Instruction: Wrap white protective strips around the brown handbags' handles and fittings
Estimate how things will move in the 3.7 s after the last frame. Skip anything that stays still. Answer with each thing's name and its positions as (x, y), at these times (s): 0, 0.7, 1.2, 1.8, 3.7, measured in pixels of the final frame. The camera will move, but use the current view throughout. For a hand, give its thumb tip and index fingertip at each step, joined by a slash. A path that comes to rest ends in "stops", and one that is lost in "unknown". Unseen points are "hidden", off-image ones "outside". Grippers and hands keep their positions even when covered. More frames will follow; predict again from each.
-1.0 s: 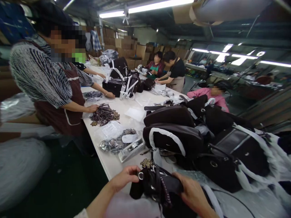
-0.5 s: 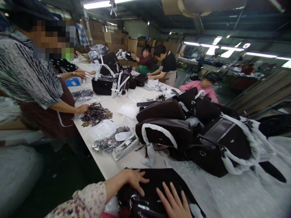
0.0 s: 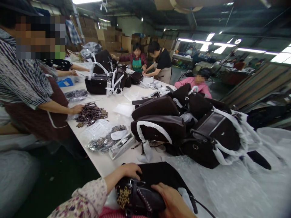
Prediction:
brown handbag with white-wrapped handles: (150, 191) (154, 189) (154, 193) (155, 184) (159, 174)
left hand: (145, 182)/(143, 177) (127, 192)/(131, 171) (126, 189)/(134, 178) (141, 192)/(151, 181) (175, 214)/(177, 209)
right hand: (165, 216)/(152, 191) (169, 203)/(156, 185) (169, 205)/(156, 185) (164, 187)/(158, 173) (183, 199)/(178, 173)

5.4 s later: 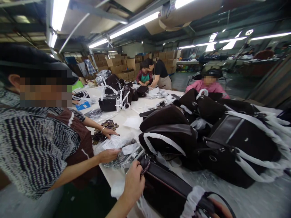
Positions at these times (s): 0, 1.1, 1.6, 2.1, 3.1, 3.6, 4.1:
brown handbag with white-wrapped handles: (170, 193) (162, 194) (162, 201) (159, 211) (174, 198) (184, 192) (189, 192)
left hand: (141, 175)/(143, 173) (140, 176)/(141, 176) (125, 164)/(134, 162) (128, 156)/(132, 154) (149, 205)/(162, 213) unknown

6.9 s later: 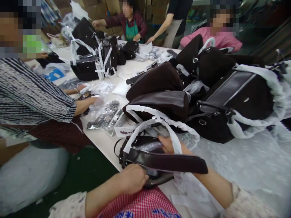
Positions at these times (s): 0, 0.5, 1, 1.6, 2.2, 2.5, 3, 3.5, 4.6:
brown handbag with white-wrapped handles: (152, 161) (157, 166) (148, 163) (137, 159) (139, 166) (143, 166) (147, 166) (146, 166) (152, 171)
left hand: (148, 175)/(148, 179) (131, 167)/(132, 173) (119, 153)/(118, 150) (113, 154)/(117, 141) (125, 162)/(120, 157) (121, 149)/(125, 152) (124, 142)/(126, 141) (122, 135)/(121, 126) (194, 196)/(198, 191)

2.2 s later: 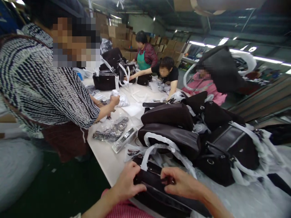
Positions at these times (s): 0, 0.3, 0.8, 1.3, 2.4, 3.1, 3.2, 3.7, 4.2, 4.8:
brown handbag with white-wrapped handles: (164, 194) (166, 195) (166, 196) (172, 195) (179, 202) (177, 204) (175, 203) (186, 204) (200, 215) (193, 211)
left hand: (146, 187)/(140, 180) (142, 170)/(144, 175) (141, 163)/(142, 163) (145, 155)/(143, 146) outside outside/(196, 189) (191, 217)/(193, 189) (193, 197)/(202, 183) outside outside
right hand: (166, 189)/(162, 186) (156, 181)/(163, 184) (165, 185)/(167, 187) (220, 213)/outside outside outside/(221, 207) outside/(217, 208) outside outside outside

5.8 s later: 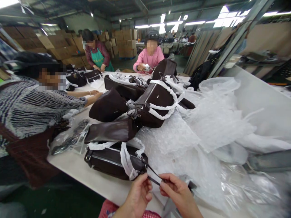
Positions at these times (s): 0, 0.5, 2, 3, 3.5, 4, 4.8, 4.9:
white protective strip: hidden hidden hidden (158, 179) (164, 172) (160, 174) (167, 162) (169, 161)
left hand: (147, 173)/(147, 178) (152, 178)/(149, 178) (158, 171)/(161, 173) (152, 168)/(154, 171) (154, 174)/(158, 176) (157, 173)/(161, 178) (153, 170)/(155, 173) (153, 171)/(155, 174)
right hand: (161, 182)/(159, 179) (164, 176)/(165, 175) (165, 169)/(162, 172) (164, 183)/(163, 188) (166, 173)/(165, 177) (159, 172)/(158, 165) (164, 168)/(161, 169) (167, 168)/(162, 167)

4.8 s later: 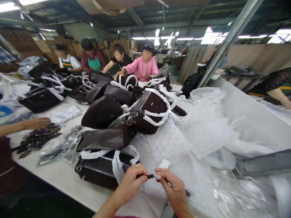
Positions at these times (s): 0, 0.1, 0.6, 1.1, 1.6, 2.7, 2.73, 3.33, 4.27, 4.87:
brown handbag with white-wrapped handles: (105, 170) (106, 169) (106, 169) (107, 169) (106, 169) (101, 169) (100, 168) (107, 171) (107, 174) (104, 176)
white protective strip: (161, 169) (163, 169) (163, 166) (161, 169) (159, 171) (150, 180) (152, 181) (152, 194) (146, 193) (141, 202)
left hand: (147, 178)/(149, 182) (147, 179)/(148, 182) (148, 179)/(147, 182) (149, 178)/(147, 179) (149, 177)/(148, 179) (148, 181)/(146, 184) (148, 182)/(146, 185) (140, 213)/(141, 212) (141, 185)/(143, 191) (141, 198)/(151, 205)
right hand: (158, 176)/(155, 178) (161, 176)/(156, 175) (162, 173)/(156, 172) (161, 173)/(156, 170) (160, 173)/(154, 170) (157, 187)/(154, 171) (159, 188)/(155, 173) (151, 194)/(154, 202) (145, 195)/(150, 207) (136, 184)/(139, 192)

